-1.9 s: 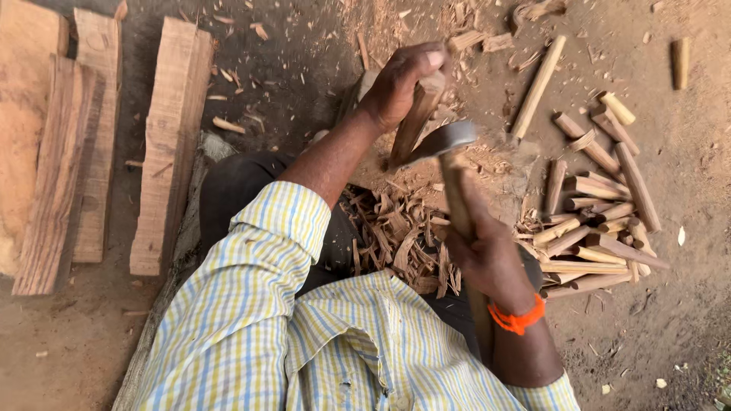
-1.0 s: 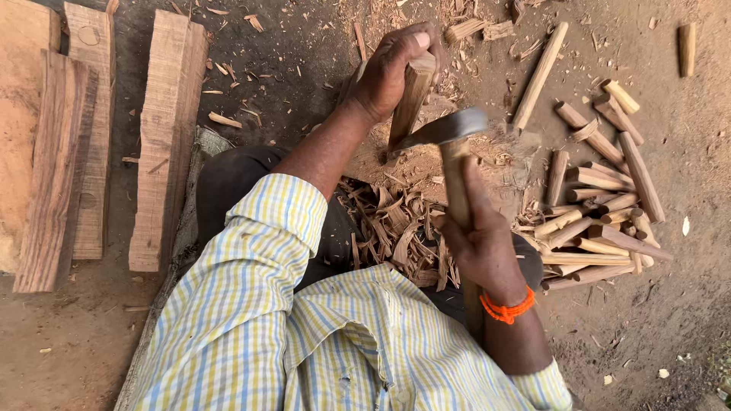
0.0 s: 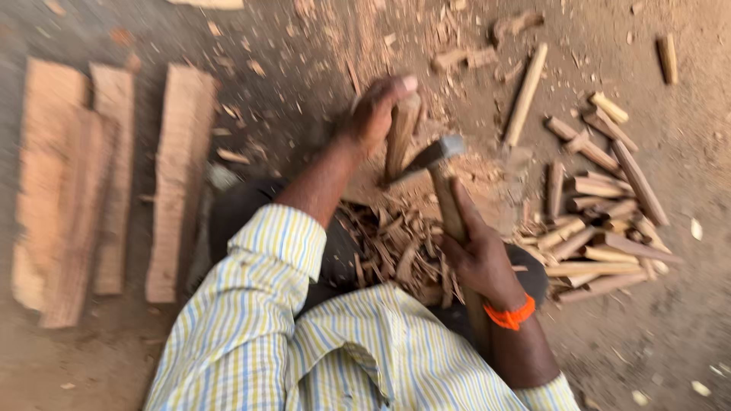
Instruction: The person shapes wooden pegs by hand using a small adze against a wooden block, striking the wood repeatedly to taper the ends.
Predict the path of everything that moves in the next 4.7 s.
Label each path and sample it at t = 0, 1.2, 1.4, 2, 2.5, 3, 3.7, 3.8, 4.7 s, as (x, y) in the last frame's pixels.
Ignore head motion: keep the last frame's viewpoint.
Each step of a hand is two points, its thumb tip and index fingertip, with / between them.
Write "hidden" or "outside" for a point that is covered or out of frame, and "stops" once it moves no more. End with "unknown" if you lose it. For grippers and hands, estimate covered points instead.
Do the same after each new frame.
small adze with wooden handle: (444, 196) (475, 197) (548, 193) (468, 197) (464, 195) (450, 196) (448, 196) (480, 190) (576, 197)
left hand: (407, 88)/(420, 105) (416, 85)/(429, 101) (411, 82)/(421, 103) (408, 83)/(426, 97) (400, 79)/(419, 96) (402, 78)/(419, 95) (401, 77)/(416, 85) (395, 67)/(417, 68) (405, 90)/(422, 108)
right hand: (446, 234)/(461, 174) (458, 244)/(478, 177) (501, 244)/(557, 178) (457, 245)/(458, 184) (451, 240)/(462, 174) (447, 237)/(440, 199) (451, 224)/(454, 172) (469, 238)/(495, 171) (510, 241)/(557, 170)

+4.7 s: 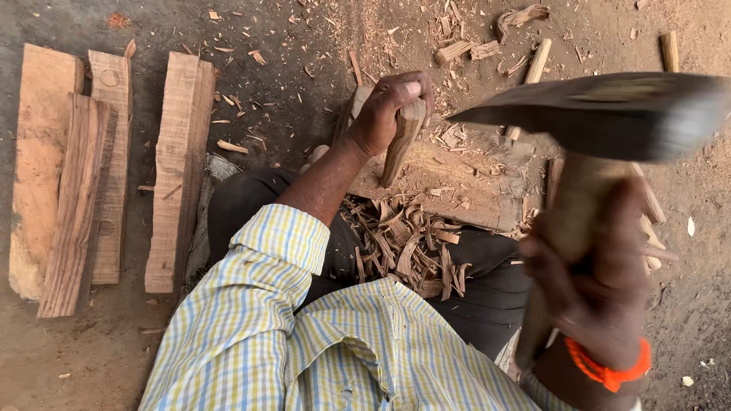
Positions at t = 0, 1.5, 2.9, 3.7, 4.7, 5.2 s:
small adze with wooden handle: (583, 200) (548, 198) (431, 208) (537, 195) (543, 191) (502, 195)
faceted brown wooden peg: (401, 142) (397, 140) (393, 125) (398, 139) (397, 135) (395, 131)
left hand: (409, 90)/(425, 108) (405, 86)/(423, 102) (384, 55)/(407, 83) (410, 86)/(421, 107) (411, 82)/(419, 103) (404, 72)/(419, 92)
right hand: (515, 243)/(564, 173) (514, 252)/(585, 188) (426, 241)/(438, 184) (498, 249)/(555, 184) (509, 246)/(577, 183) (479, 245)/(513, 179)

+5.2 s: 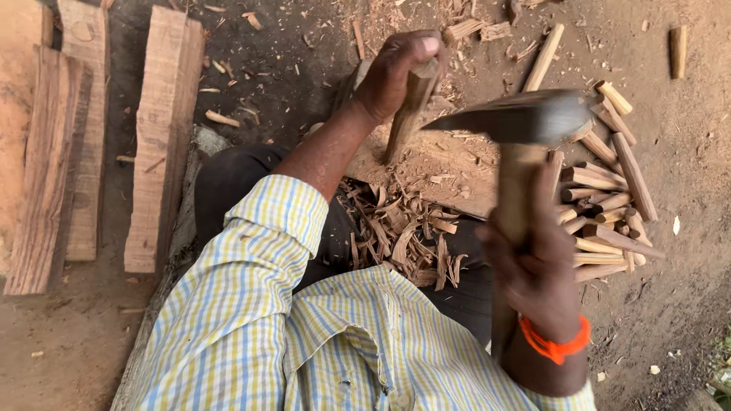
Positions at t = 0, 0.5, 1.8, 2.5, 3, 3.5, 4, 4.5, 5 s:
small adze with wooden handle: (519, 186) (440, 198) (659, 207) (477, 182) (473, 182) (464, 186) (455, 189) (631, 186) (605, 187)
faceted brown wooden peg: (408, 113) (409, 110) (414, 129) (410, 121) (409, 119) (407, 117) (404, 111) (406, 125) (404, 126)
left hand: (423, 49)/(435, 73) (409, 24)/(431, 60) (439, 72)/(444, 100) (432, 60)/(434, 87) (425, 57)/(439, 79) (422, 55)/(438, 76) (416, 40)/(429, 67) (421, 67)/(435, 90) (425, 79)/(433, 95)
right hand: (489, 236)/(533, 170) (438, 229)/(453, 174) (553, 238)/(647, 178) (463, 224)/(492, 155) (466, 226)/(493, 156) (460, 226)/(494, 156) (443, 222)/(470, 162) (552, 243)/(674, 172) (537, 238)/(632, 160)

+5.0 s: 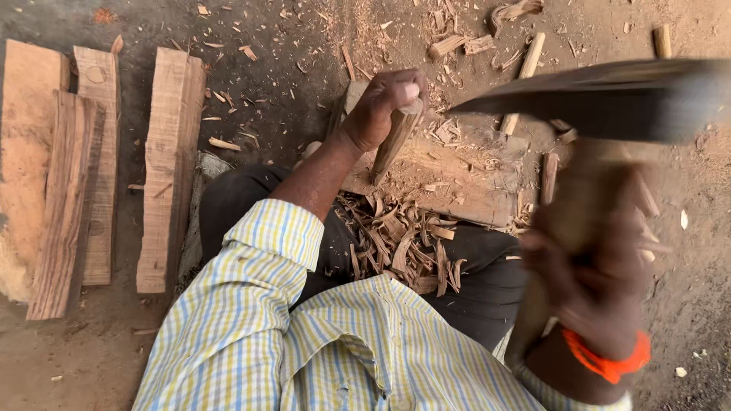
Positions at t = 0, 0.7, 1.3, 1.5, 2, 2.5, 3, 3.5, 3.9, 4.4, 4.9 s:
small adze with wooden handle: (585, 188) (506, 188) (447, 189) (530, 186) (511, 188) (512, 186) (504, 190) (530, 183) (449, 200) (475, 186) (499, 177)
left hand: (408, 94)/(419, 108) (411, 90)/(422, 108) (407, 78)/(420, 95) (408, 79)/(419, 99) (408, 77)/(420, 95) (401, 74)/(422, 85) (403, 75)/(415, 58) (396, 74)/(413, 97) (401, 80)/(411, 103) (407, 84)/(420, 104) (404, 85)/(413, 107)
right hand: (524, 242)/(606, 161) (482, 229)/(525, 163) (457, 234)/(476, 162) (493, 235)/(549, 164) (476, 237)/(513, 168) (477, 238)/(527, 171) (477, 232)/(528, 168) (493, 229)/(532, 164) (442, 236)/(458, 174) (470, 236)/(497, 165) (479, 232)/(521, 161)

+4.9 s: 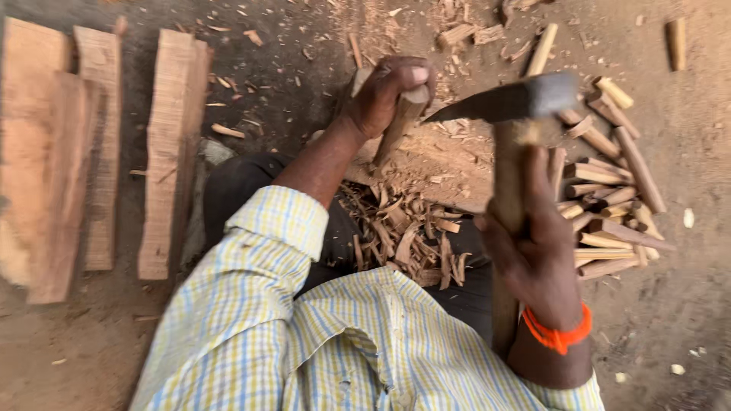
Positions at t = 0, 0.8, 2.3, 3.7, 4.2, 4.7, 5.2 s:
small adze with wooden handle: (512, 171) (454, 187) (467, 186) (471, 187) (441, 166) (440, 166) (451, 166)
faceted brown wooden peg: (400, 123) (398, 123) (362, 138) (397, 95) (393, 96) (397, 92) (397, 89)
left hand: (417, 75)/(425, 98) (411, 64)/(433, 78) (349, 105)/(323, 101) (414, 51)/(421, 45) (397, 40)/(411, 56) (394, 31)/(405, 59) (395, 28)/(405, 56)
right hand: (488, 228)/(536, 156) (449, 227)/(470, 162) (455, 220)/(490, 168) (454, 229)/(484, 166) (438, 209)/(446, 145) (449, 204)/(460, 140) (436, 207)/(452, 142)

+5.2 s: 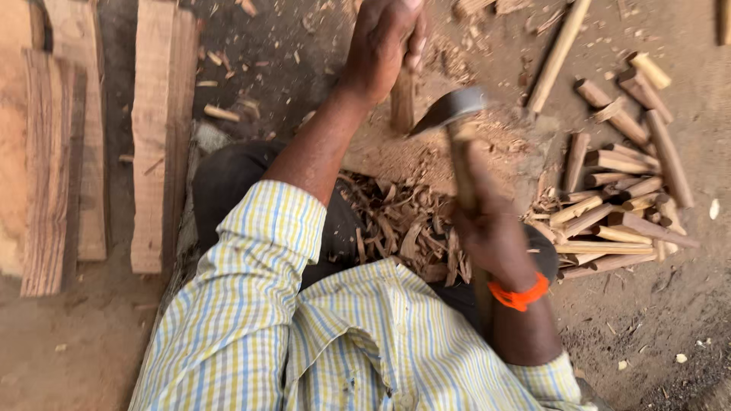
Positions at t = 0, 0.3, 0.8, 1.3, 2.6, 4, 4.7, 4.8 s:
small adze with wooden handle: (464, 166) (486, 158) (484, 157) (455, 158) (482, 157) (490, 150) (459, 162) (460, 163)
faceted brown wooden peg: (405, 78) (408, 76) (408, 75) (405, 73) (401, 76) (393, 74) (397, 70) (386, 64)
left hand: (405, 6)/(416, 37) (415, 5)/(433, 26) (436, 19)/(441, 9) (426, 20)/(434, 5) (406, 4)/(427, 34) outside/(415, 28) outside/(393, 16) outside
right hand: (445, 209)/(466, 140) (475, 204)/(511, 135) (477, 204)/(516, 135) (455, 207)/(473, 138) (470, 204)/(508, 135) (475, 196)/(511, 130) (443, 201)/(463, 138) (456, 200)/(485, 140)

